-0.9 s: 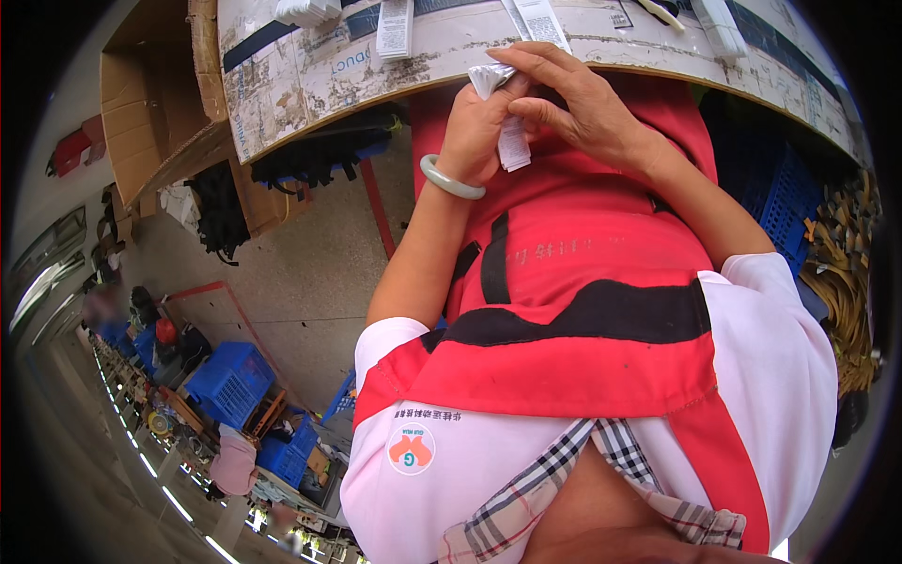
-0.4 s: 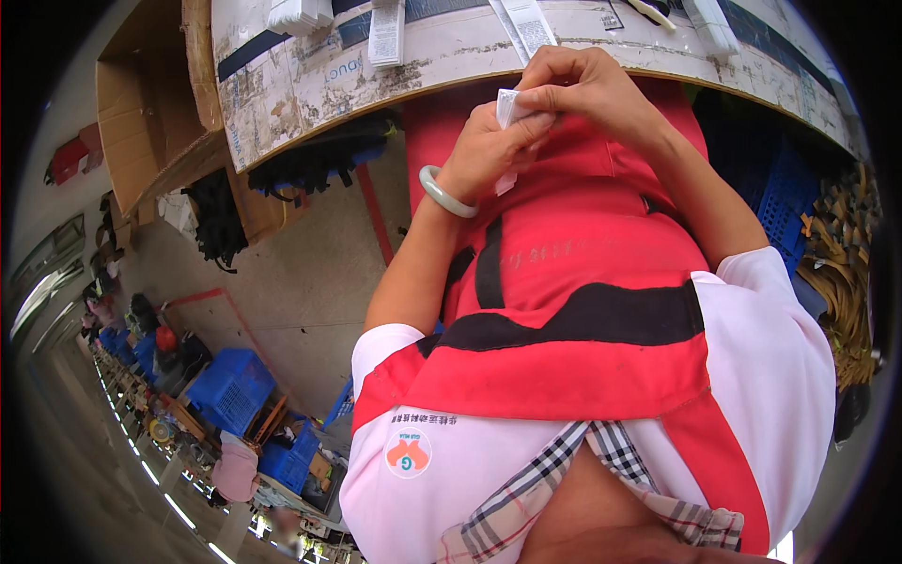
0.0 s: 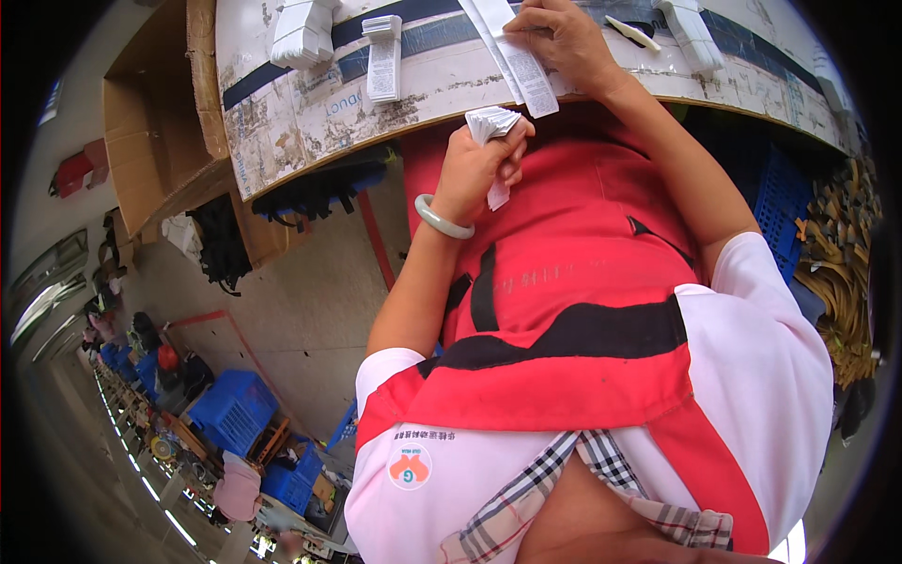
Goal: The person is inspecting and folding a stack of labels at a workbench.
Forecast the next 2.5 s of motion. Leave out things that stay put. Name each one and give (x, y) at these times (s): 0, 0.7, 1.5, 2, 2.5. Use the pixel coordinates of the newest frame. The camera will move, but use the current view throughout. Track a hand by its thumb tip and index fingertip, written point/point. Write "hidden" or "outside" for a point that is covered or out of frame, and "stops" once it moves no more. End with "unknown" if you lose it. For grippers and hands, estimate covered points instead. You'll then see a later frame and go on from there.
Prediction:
stack of folded white labels: (492, 128) (474, 101) (473, 88) (466, 98) (467, 103)
white printed label strip: (523, 65) (525, 69) (530, 89) (514, 120) (513, 117)
left hand: (520, 125)/(527, 132) (496, 109)/(497, 94) (490, 94)/(490, 67) (485, 105)/(490, 81) (489, 108)/(491, 87)
right hand: (515, 34)/(521, 28) (515, 38)/(520, 33) (518, 61)/(525, 58) (514, 84)/(511, 81) (516, 87)/(510, 81)

